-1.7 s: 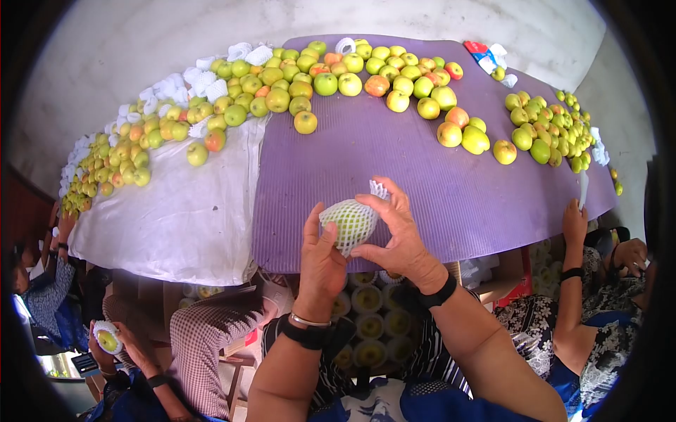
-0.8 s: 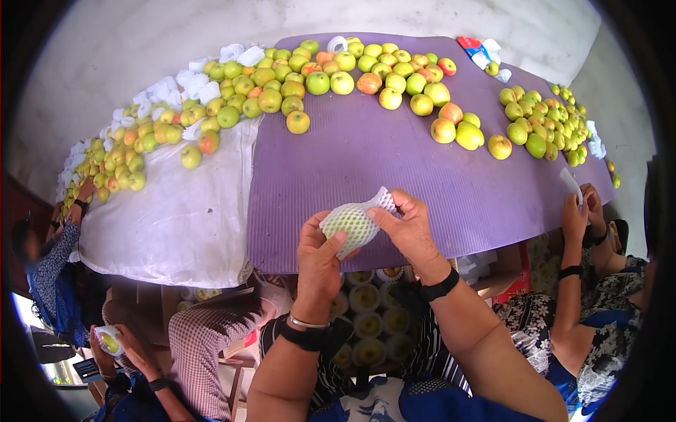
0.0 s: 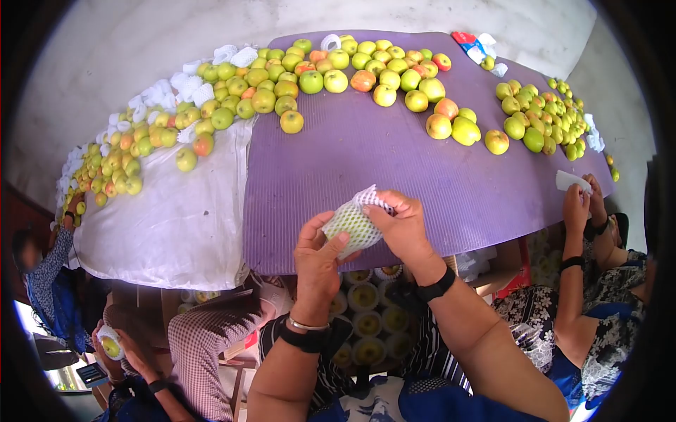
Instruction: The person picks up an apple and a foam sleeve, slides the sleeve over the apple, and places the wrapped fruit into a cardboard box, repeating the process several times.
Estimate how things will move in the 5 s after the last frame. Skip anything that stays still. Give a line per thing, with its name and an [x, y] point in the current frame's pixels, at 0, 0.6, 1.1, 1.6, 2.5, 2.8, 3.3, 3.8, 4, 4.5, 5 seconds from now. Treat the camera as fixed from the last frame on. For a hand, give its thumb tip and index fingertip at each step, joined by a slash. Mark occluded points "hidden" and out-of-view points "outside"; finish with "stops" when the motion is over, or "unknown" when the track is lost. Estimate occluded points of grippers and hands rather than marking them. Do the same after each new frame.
green apple: [350, 229] [335, 223] [323, 211] [353, 225] [339, 223] [330, 229] [346, 236] [355, 287] [342, 310] [321, 307] [319, 303]
white foam net sleeve: [355, 224] [334, 216] [324, 220] [346, 227] [339, 238] [329, 245] [335, 241] [345, 292] [335, 314] [316, 309] [314, 307]
left hand: [345, 233]/[332, 213] [325, 228]/[315, 214] [304, 225]/[311, 207] [330, 230]/[330, 207] [315, 224]/[338, 207] [307, 227]/[329, 211] [310, 224]/[335, 217] [255, 230]/[295, 225] [235, 238]/[276, 231] [216, 247]/[253, 237] [211, 256]/[247, 245]
right hand: [365, 208]/[363, 200] [343, 233]/[340, 223] [332, 255]/[331, 250] [368, 214]/[367, 194] [368, 204]/[366, 205] [360, 214]/[361, 202] [346, 258]/[345, 196] [361, 303]/[338, 269] [344, 326]/[330, 300] [323, 321]/[320, 294] [320, 317]/[316, 289]

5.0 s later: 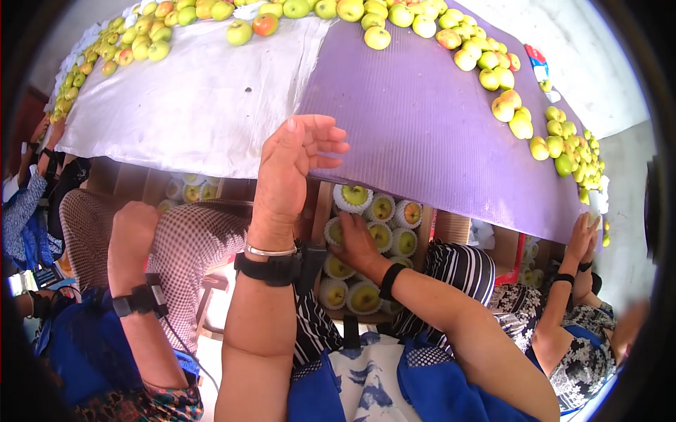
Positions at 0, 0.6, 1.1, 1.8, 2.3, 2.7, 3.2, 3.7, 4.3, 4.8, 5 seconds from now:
white foam net sleeve: [334, 233] [340, 233] [339, 230] [347, 232] [354, 233] stops
white foam net sleeve: hidden hidden hidden hidden hidden hidden hidden [473, 240] [498, 195] [419, 145] [419, 146]
left hand: [287, 116]/[330, 123] [293, 116]/[335, 126] [302, 117]/[340, 129] [351, 125]/[369, 136] [362, 122]/[375, 133] [371, 126]/[379, 135] [389, 127]/[395, 137] [397, 128]/[403, 138] [433, 155]/[440, 162] [411, 152]/[406, 140] [408, 151]/[400, 146]
right hand: [336, 247]/[342, 214] [341, 241]/[357, 217] [339, 236]/[355, 215] [340, 235]/[354, 213] [406, 224]/[404, 212] [502, 240]/[498, 245] [461, 246]/[461, 246] [472, 244]/[472, 245] [522, 204]/[525, 203] [427, 144]/[434, 135] [434, 149]/[442, 140]

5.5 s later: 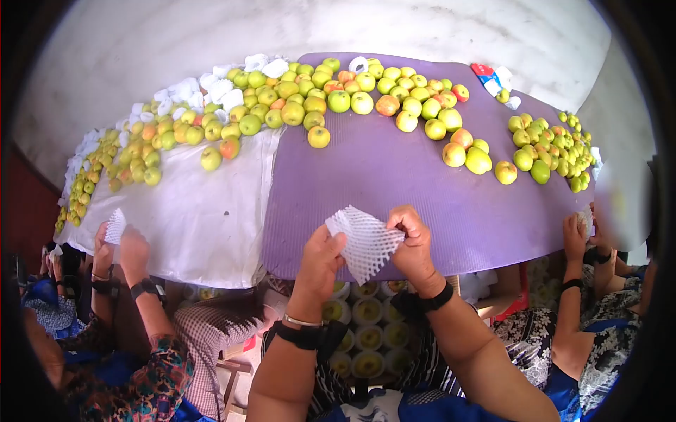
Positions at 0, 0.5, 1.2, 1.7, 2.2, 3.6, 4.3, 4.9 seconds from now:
white foam net sleeve: [364, 242] [352, 253] [330, 268] [378, 292] [370, 262] [333, 235] [320, 231] [297, 223]
yellow-green apple: [478, 161] [478, 161] [478, 161] [478, 161] [478, 161] [477, 160] [467, 190] [377, 211]
left hand: [345, 234]/[348, 223] [343, 239]/[336, 233] [326, 249]/[334, 248] [444, 342]/[417, 346] [301, 319]/[319, 314] [306, 234]/[308, 229] [290, 230]/[295, 226] [285, 228]/[281, 227]
right hand: [391, 235]/[392, 225] [368, 264]/[368, 206] [337, 283]/[329, 271] [344, 275]/[373, 280] [362, 258]/[364, 254] [477, 166]/[486, 147] [460, 204]/[469, 180] [405, 202]/[373, 198]

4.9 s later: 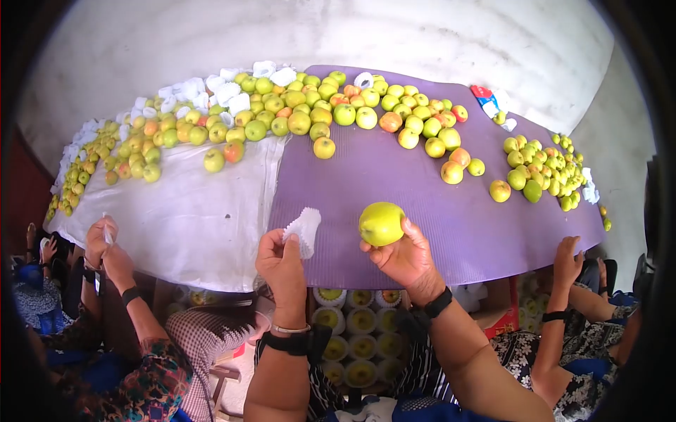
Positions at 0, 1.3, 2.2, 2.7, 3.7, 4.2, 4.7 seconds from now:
white foam net sleeve: [303, 231] [342, 233] [353, 225] [356, 226] [359, 225] [369, 240] [371, 240]
yellow-green apple: [381, 224] [378, 232] [382, 234] [364, 238] [368, 237] [373, 243] [376, 241]
left hand: [292, 235]/[287, 233] [335, 242]/[336, 237] [359, 263]/[354, 256] [349, 249]/[340, 229] [361, 255]/[341, 222] [364, 253]/[350, 228] [356, 245]/[351, 229]
right hand: [409, 216]/[378, 210] [375, 248]/[368, 221] [366, 254]/[382, 215] [371, 254]/[378, 226] [374, 255]/[376, 240] [391, 229]/[395, 220] [391, 230]/[390, 226]

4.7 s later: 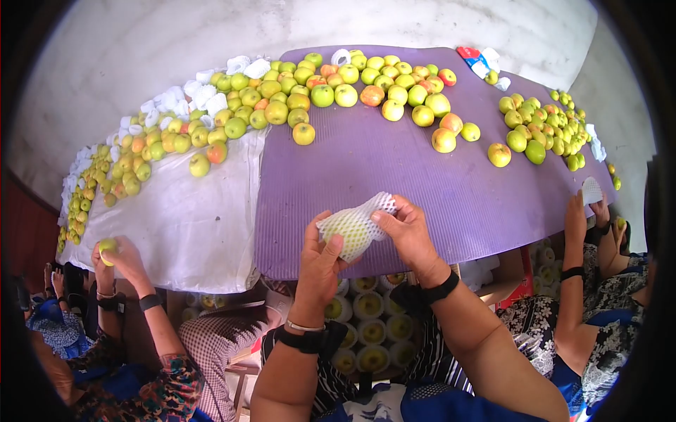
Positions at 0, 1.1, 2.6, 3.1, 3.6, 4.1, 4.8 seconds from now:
white foam net sleeve: [354, 227] [333, 220] [356, 254] [354, 239] [339, 245] [336, 255] [326, 333]
yellow-green apple: [345, 233] [342, 218] [366, 252] [356, 227] [339, 234] [349, 249] [337, 328]
left hand: [337, 234]/[333, 217] [314, 236]/[324, 215] [338, 256]/[344, 223] [328, 238]/[345, 216] [315, 235]/[337, 216] [311, 238]/[336, 236] [241, 250]/[281, 255]
right hand: [374, 213]/[374, 209] [340, 258]/[331, 245] [374, 214]/[367, 222] [382, 208]/[376, 207] [366, 224]/[359, 215] [354, 284]/[344, 212] [337, 350]/[324, 312]

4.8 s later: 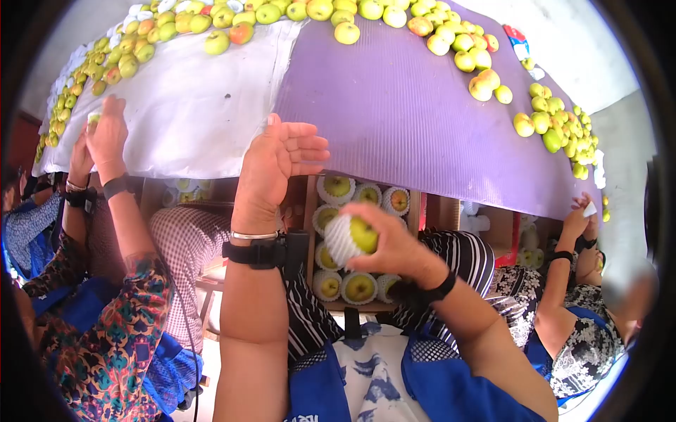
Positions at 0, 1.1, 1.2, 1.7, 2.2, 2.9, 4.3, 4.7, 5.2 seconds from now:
white foam net sleeve: [342, 239] [316, 255] [318, 257] [329, 253] [326, 249] [326, 247] [327, 251] [336, 254] [399, 261]
yellow-green apple: [357, 235] [321, 253] [320, 254] [329, 250] [328, 247] [327, 244] [328, 249] [338, 252] [399, 259]
left hand: [268, 116]/[313, 132] [290, 210]/[303, 210] [303, 235]/[299, 226] [318, 247]/[313, 240] [316, 244]/[312, 239] [327, 247]/[315, 238] [307, 242]/[296, 239] [321, 220]/[316, 208] [364, 123]/[388, 129]
right hand: [351, 263]/[344, 213] [318, 261]/[328, 230] [317, 261]/[328, 230] [326, 265]/[339, 230] [328, 262]/[336, 230] [329, 259]/[337, 230] [327, 266]/[341, 229] [338, 256]/[353, 231] [494, 230]/[488, 235]

